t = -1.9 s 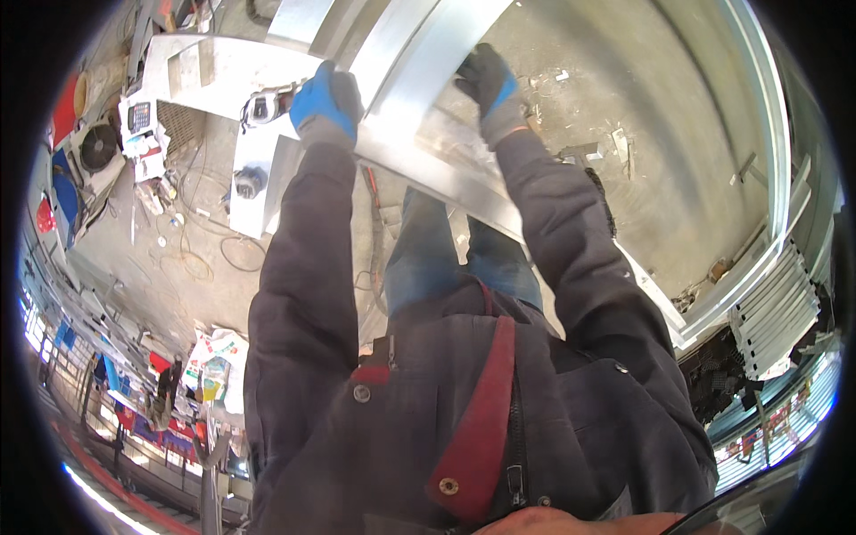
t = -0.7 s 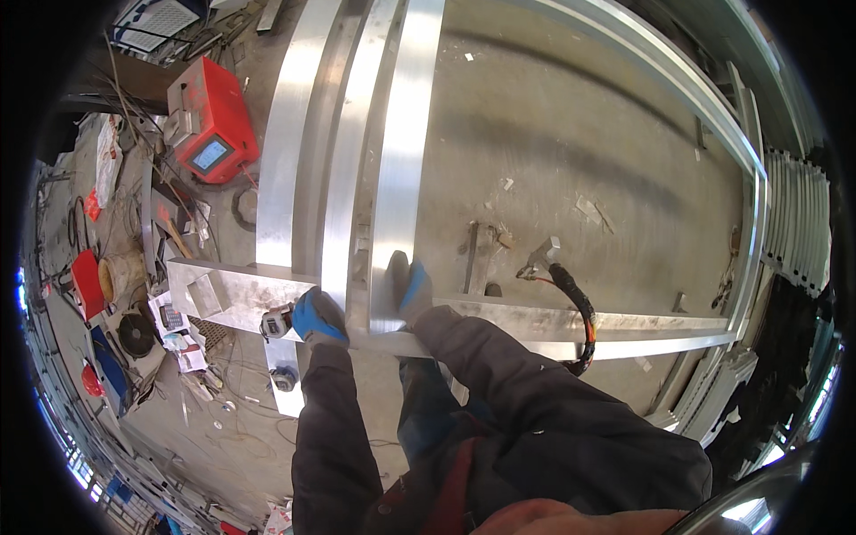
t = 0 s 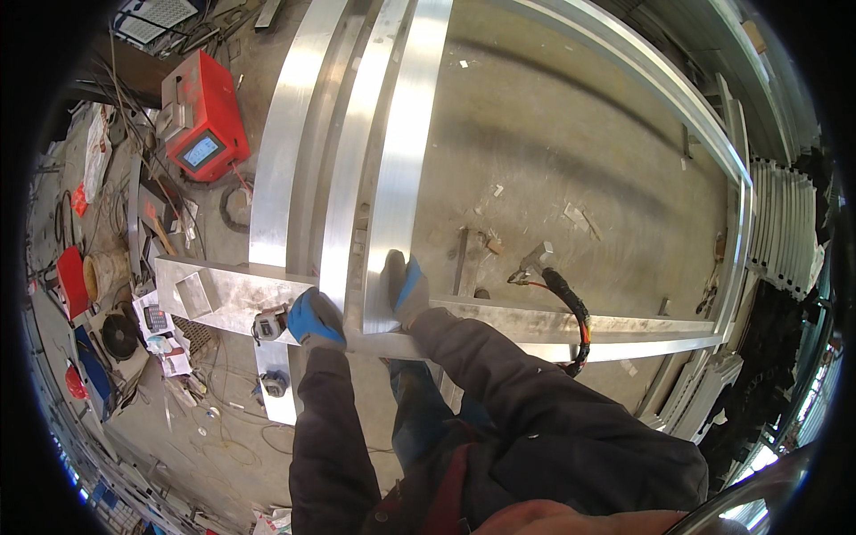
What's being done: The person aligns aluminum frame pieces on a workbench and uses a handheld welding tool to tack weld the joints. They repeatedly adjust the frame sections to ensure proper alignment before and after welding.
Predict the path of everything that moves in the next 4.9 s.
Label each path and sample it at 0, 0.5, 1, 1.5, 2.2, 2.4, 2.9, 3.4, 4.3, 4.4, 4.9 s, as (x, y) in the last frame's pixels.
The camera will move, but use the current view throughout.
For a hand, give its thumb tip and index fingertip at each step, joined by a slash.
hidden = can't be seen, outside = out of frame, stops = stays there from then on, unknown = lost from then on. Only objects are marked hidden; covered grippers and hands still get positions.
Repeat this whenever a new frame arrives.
wide aluminum tube: (405, 140) (406, 142) (401, 214) (409, 154) (408, 139) (397, 193) (380, 259) (376, 261) (375, 260) (376, 260) (399, 127)
left hand: (326, 298)/(314, 288) (326, 294)/(318, 288) (326, 301)/(317, 283) (327, 296)/(322, 292) (328, 297)/(326, 296) (328, 298)/(321, 283) (325, 297)/(320, 283) (324, 299)/(321, 283) (325, 297)/(320, 286) (325, 297)/(321, 287) (328, 297)/(326, 304)
right hand: (393, 254)/(396, 262) (395, 253)/(394, 256) (401, 247)/(393, 253) (397, 260)/(394, 260) (394, 254)/(393, 251) (398, 244)/(388, 256) (395, 241)/(383, 249) (391, 244)/(388, 249) (388, 253)/(391, 251) (387, 254)/(391, 253) (380, 254)/(388, 259)

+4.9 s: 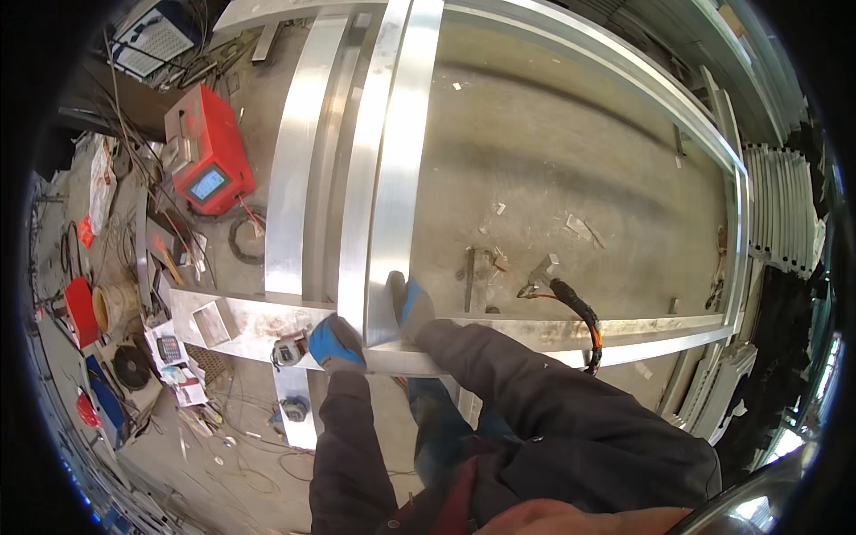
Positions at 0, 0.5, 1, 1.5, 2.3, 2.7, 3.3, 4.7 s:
wide aluminum tube: (403, 154) (393, 232) (386, 283) (378, 301) (372, 309) (373, 306) (375, 306) (385, 300)
left hand: (345, 322)/(343, 329) (343, 328)/(341, 326) (343, 323)/(336, 313) (342, 318)/(329, 318) (338, 324)/(328, 324) (349, 321)/(328, 319) (347, 321)/(331, 324) (343, 327)/(330, 310)
right hand: (393, 277)/(401, 282) (385, 299)/(401, 280) (400, 282)/(401, 274) (390, 270)/(397, 282) (382, 283)/(394, 287) (384, 281)/(397, 285) (392, 274)/(396, 286) (391, 280)/(402, 279)

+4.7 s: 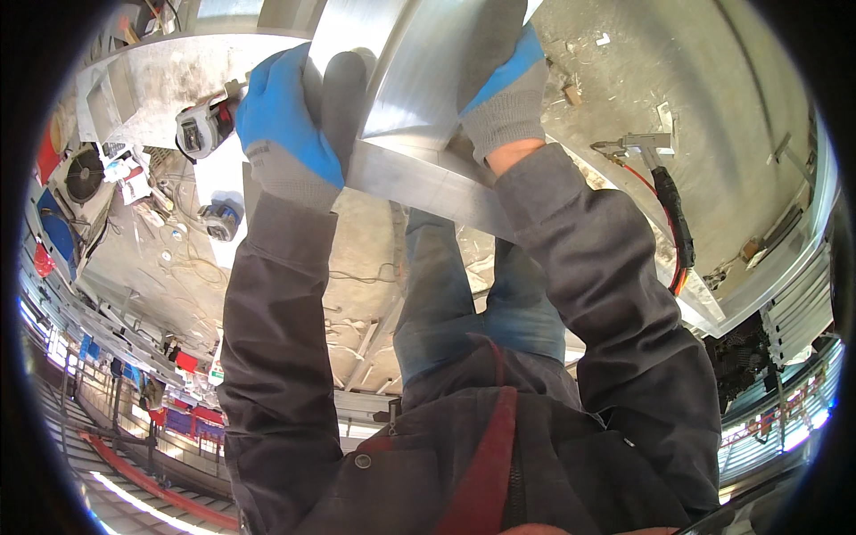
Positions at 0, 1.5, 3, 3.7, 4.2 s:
wide aluminum tube: (431, 56) (404, 55) (402, 57) (409, 68) (396, 72)
left hand: (325, 86)/(307, 48) outside unknown
right hand: (465, 23)/(479, 34) (426, 35)/(444, 37) (424, 47)/(445, 37) (426, 41)/(447, 40) (413, 50)/(431, 49)

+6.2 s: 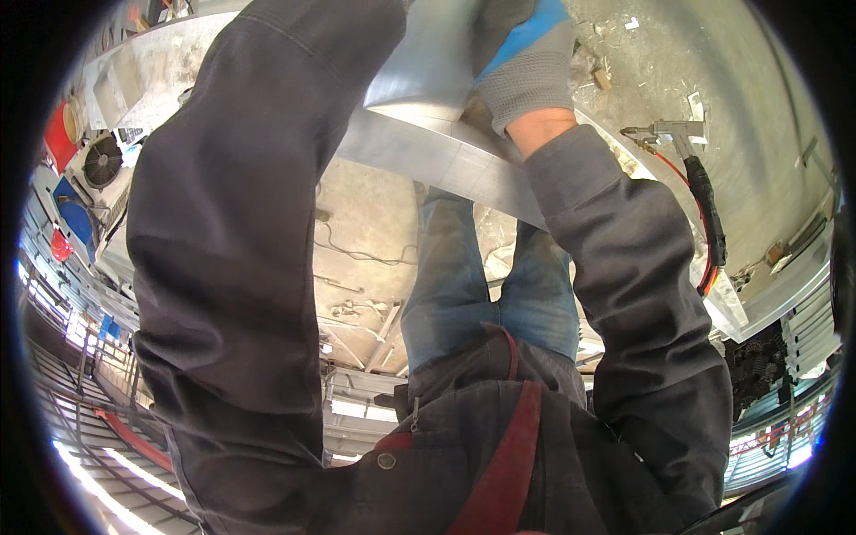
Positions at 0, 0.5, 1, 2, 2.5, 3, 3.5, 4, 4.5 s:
wide aluminum tube: (431, 47) (408, 46) (387, 36) (418, 51) (439, 35) (417, 54) (422, 15) outside outside
handheld laser welding gun: (678, 134) (678, 134) (678, 134) (678, 134) (678, 134) (678, 134) (678, 134) (669, 131) (734, 121)
right hand: outside (483, 1)/(485, 3) outside (452, 13)/outside (472, 7)/outside (449, 1)/(471, 2) outside/(534, 5) (673, 136)/(665, 151) (743, 170)/(714, 153)

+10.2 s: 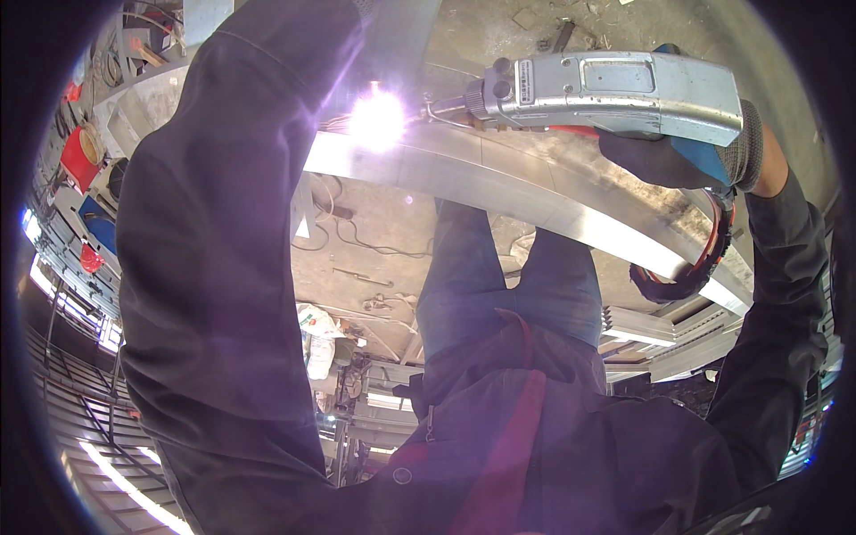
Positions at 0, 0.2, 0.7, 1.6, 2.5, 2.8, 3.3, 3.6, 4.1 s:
handheld laser welding gun: (609, 96) (610, 97) (686, 117) (728, 122) (720, 178) stops
right hand: (700, 132)/(677, 102) (701, 132)/(677, 102) (749, 178)/(733, 144) (708, 152)/(706, 143) (685, 293)/(693, 286) (647, 337)/(649, 319) (661, 341)/(663, 305) (577, 355)/(565, 302) (606, 387)/(599, 368)

